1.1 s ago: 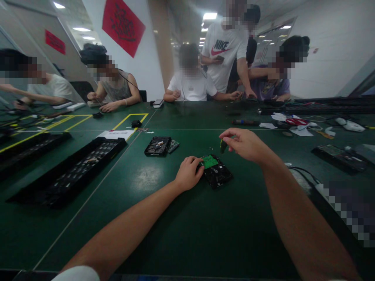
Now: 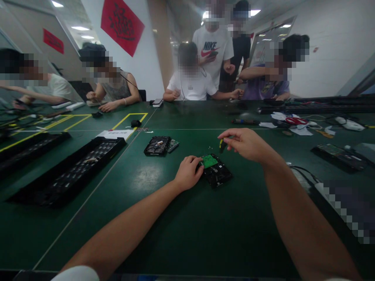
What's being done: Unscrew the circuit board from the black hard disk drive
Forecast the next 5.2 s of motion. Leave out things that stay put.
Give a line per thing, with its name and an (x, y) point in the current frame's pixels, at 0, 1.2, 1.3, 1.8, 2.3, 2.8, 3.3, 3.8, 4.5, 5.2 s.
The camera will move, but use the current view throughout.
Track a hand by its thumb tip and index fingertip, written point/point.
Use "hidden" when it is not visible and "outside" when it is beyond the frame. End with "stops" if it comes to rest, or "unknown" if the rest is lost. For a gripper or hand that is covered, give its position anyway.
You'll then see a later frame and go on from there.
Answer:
right hand: (224, 141)/(218, 140) (220, 141)/(226, 142) (220, 140)/(228, 142) (223, 141)/(223, 140) stops

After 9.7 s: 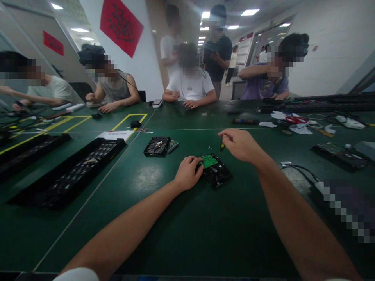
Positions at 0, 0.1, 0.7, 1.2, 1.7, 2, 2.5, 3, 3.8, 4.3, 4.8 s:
right hand: (225, 136)/(218, 137) (224, 136)/(217, 137) (219, 137)/(220, 141) (220, 145)/(223, 142) (222, 145)/(221, 140) (220, 146)/(222, 141) (222, 146)/(220, 142) (220, 147)/(219, 141) (219, 137)/(223, 136) stops

